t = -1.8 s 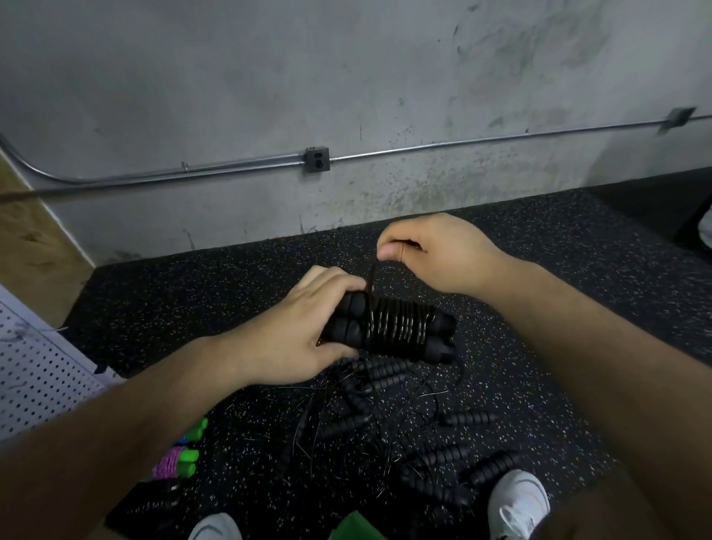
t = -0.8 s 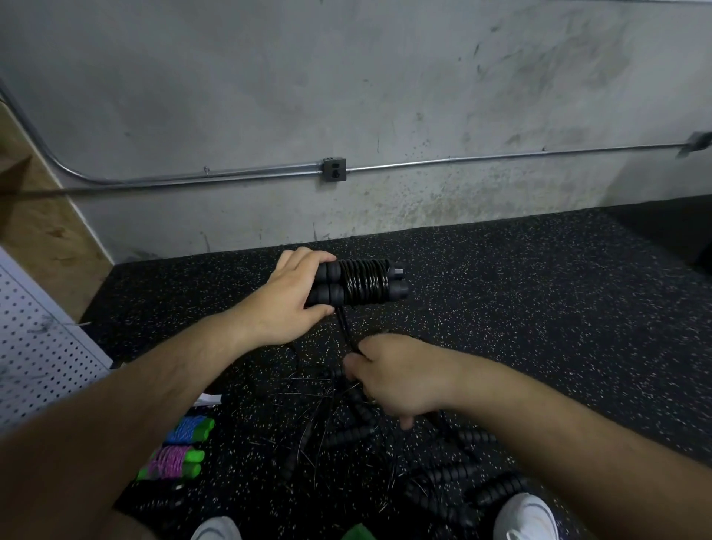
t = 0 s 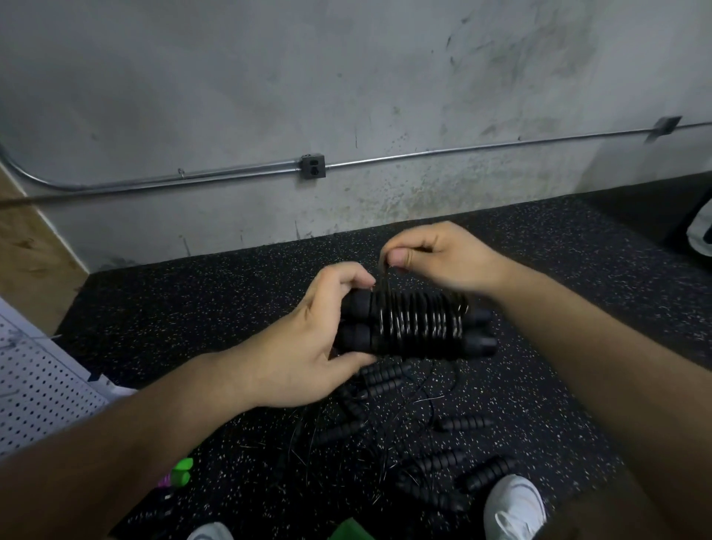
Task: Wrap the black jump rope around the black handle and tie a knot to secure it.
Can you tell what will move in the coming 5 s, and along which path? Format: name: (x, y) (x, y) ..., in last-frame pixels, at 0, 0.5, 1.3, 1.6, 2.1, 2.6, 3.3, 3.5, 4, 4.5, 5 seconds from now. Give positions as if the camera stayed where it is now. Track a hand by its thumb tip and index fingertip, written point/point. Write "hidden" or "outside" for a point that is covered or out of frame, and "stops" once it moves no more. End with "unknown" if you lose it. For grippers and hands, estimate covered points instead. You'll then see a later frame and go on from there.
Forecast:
black jump rope with foam handles: (414, 324) (331, 236) (316, 229) (309, 224) (316, 227) (308, 216) (318, 217) (316, 215) (319, 218) (319, 227) (320, 232)
left hand: (372, 348)/(377, 280) (324, 273)/(296, 230) (306, 261)/(320, 216) (302, 257)/(313, 208) (304, 248)/(312, 209) (294, 235)/(300, 195) (303, 239)/(308, 198) (303, 241)/(308, 197) (305, 240)/(311, 199) (303, 239)/(313, 204) (302, 243)/(314, 206)
right hand: (377, 263)/(372, 265) (323, 298)/(320, 307) (302, 311)/(295, 275) (315, 321)/(298, 241) (333, 273)/(338, 243) (358, 254)/(373, 260) (326, 291)/(347, 297) (324, 291)/(343, 298) (333, 276)/(334, 277) (336, 264)/(338, 259) (333, 272)/(338, 256)

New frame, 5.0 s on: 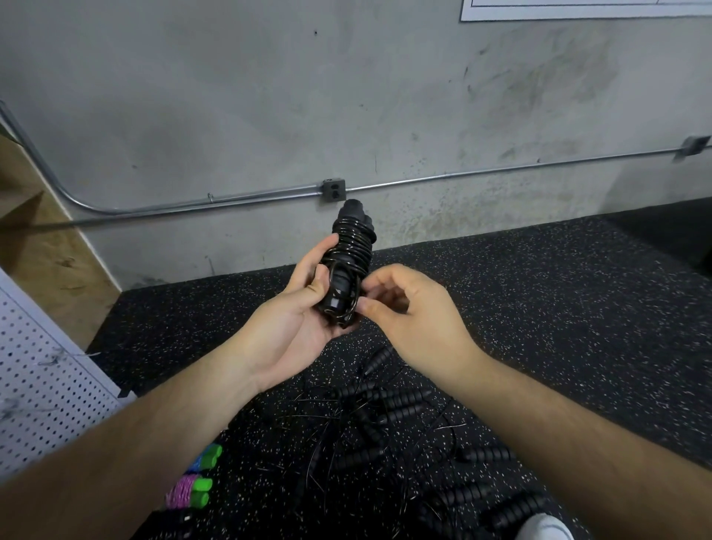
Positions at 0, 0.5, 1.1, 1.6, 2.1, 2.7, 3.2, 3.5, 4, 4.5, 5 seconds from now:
black jump rope with foam handles: (347, 262) (352, 300) (361, 325) (358, 320) (326, 307) (193, 373) (157, 467) (173, 468) stops
black jump rope with foam handles: hidden hidden hidden hidden hidden hidden hidden hidden hidden (331, 456) (348, 452)
left hand: (329, 272)/(341, 237) (347, 292)/(356, 254) (358, 314)/(358, 319) (329, 286)/(338, 303) (282, 268)/(298, 273) (179, 396)/(153, 324) (137, 490)/(120, 436) (150, 482)/(153, 446) (213, 461)/(210, 441) (332, 457)/(331, 436) (336, 457)/(344, 456)
right hand: (359, 300)/(364, 284) (351, 297)/(337, 278) (376, 268)/(371, 270) (367, 287)/(364, 275) (349, 332)/(334, 276) (199, 391)/(200, 341) (169, 485)/(173, 440) (182, 482)/(184, 449) (221, 452)/(217, 431) (336, 459)/(333, 436) (359, 452)/(348, 424)

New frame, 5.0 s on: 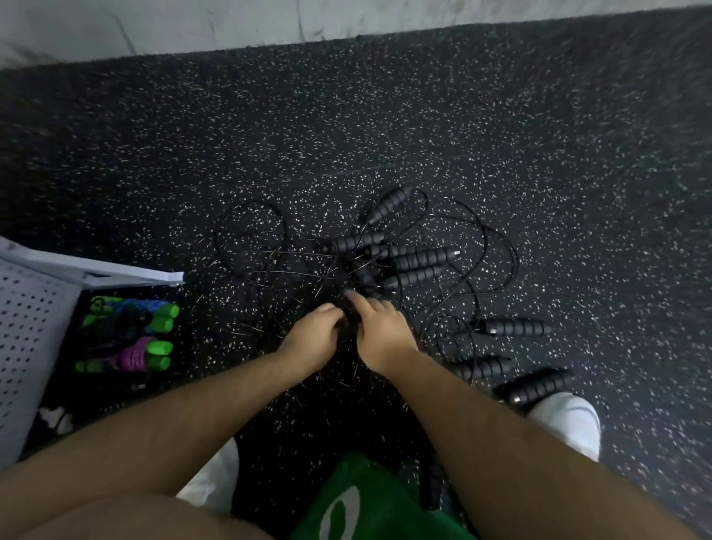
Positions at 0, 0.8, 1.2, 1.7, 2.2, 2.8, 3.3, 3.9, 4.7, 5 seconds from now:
black jump rope with foam handles: (347, 325) (365, 173) (433, 94) (420, 64) (353, 158) (393, 107) (445, 97) (412, 88) (394, 123) (369, 120)
left hand: (330, 329)/(342, 327) (469, 67)/outside (461, 153)/(350, 26) (345, 35)/outside (466, 28)/outside outside outside outside/(314, 14) outside outside
right hand: (363, 327)/(348, 291) outside unknown

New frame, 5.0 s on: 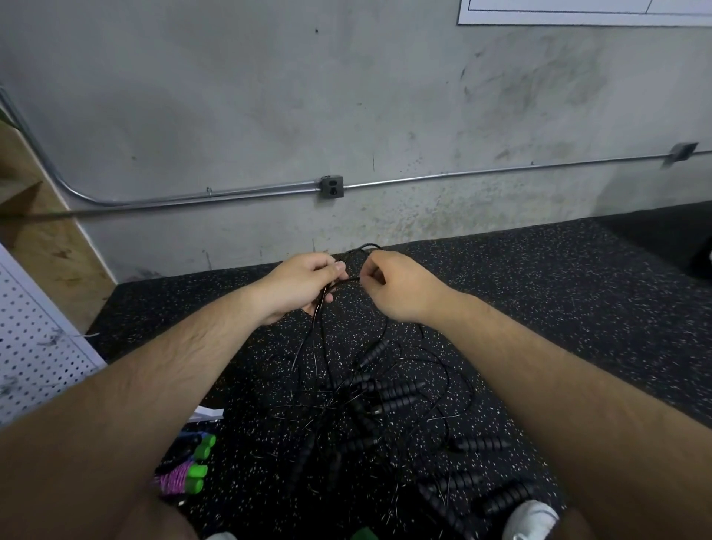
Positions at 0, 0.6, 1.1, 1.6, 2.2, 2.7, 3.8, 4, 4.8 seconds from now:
black jump rope with foam handles: (334, 312) (358, 299) (369, 305) (356, 302) (346, 315) (338, 311) (366, 317) (368, 317) (373, 322)
left hand: (343, 265)/(349, 278) (354, 256)/(358, 272) (350, 253)/(351, 253) (354, 242)/(368, 246) (353, 280)/(366, 280) (345, 231)/(360, 236) (364, 279)/(373, 277) (364, 294)/(369, 297) (371, 242)/(381, 248)
right hand: (365, 275)/(364, 281) (357, 290)/(356, 243) (365, 250)/(365, 263) (370, 284)/(361, 276) (365, 227)/(360, 240) (340, 276)/(345, 289) (357, 253)/(357, 257) (360, 236)/(363, 243) (365, 293)/(369, 299)

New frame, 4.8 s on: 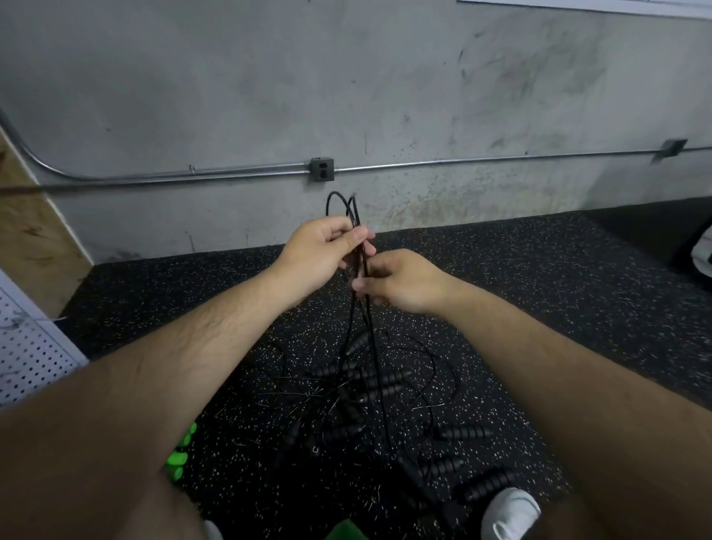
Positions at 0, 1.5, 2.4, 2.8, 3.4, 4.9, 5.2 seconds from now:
black jump rope with foam handles: (360, 312) (348, 335) (338, 310) (336, 299) (318, 271) (322, 253) (320, 235)
left hand: (360, 227)/(370, 233) (356, 247)/(366, 254) (345, 271)/(355, 275) (337, 239)/(344, 247) (295, 215)/(300, 237) (321, 276)/(342, 238) (315, 256)/(329, 213)
right hand: (353, 281)/(356, 288) (352, 282)/(347, 265) (356, 220)/(360, 239) (330, 263)/(352, 246) (322, 307)/(336, 257) (330, 271)/(342, 235) (323, 260)/(347, 222)

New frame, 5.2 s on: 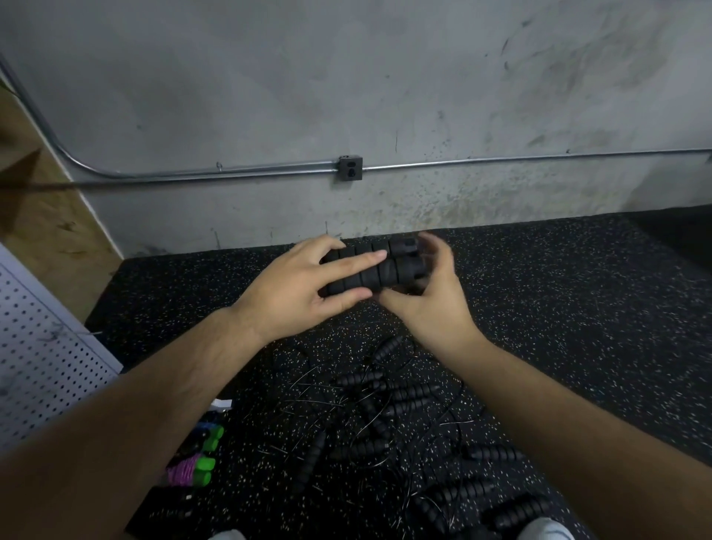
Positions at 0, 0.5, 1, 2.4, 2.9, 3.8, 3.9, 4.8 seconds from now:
black jump rope with foam handles: (367, 267) (345, 252) (306, 259) (373, 327) (405, 341) (334, 286) (346, 303) (383, 287)
left hand: (362, 291)/(379, 246) (337, 274)/(348, 230) (295, 282)/(312, 237) (353, 352)/(358, 296) (389, 365)/(391, 295) (321, 311)/(323, 257) (329, 323)/(336, 269) (376, 312)/(367, 250)
right hand: (369, 293)/(394, 250) (253, 335)/(247, 336) (334, 295)/(339, 310) (407, 314)/(405, 321) (428, 294)/(411, 294) (376, 321)/(391, 343) (384, 296)/(396, 309) (382, 326)/(378, 351)

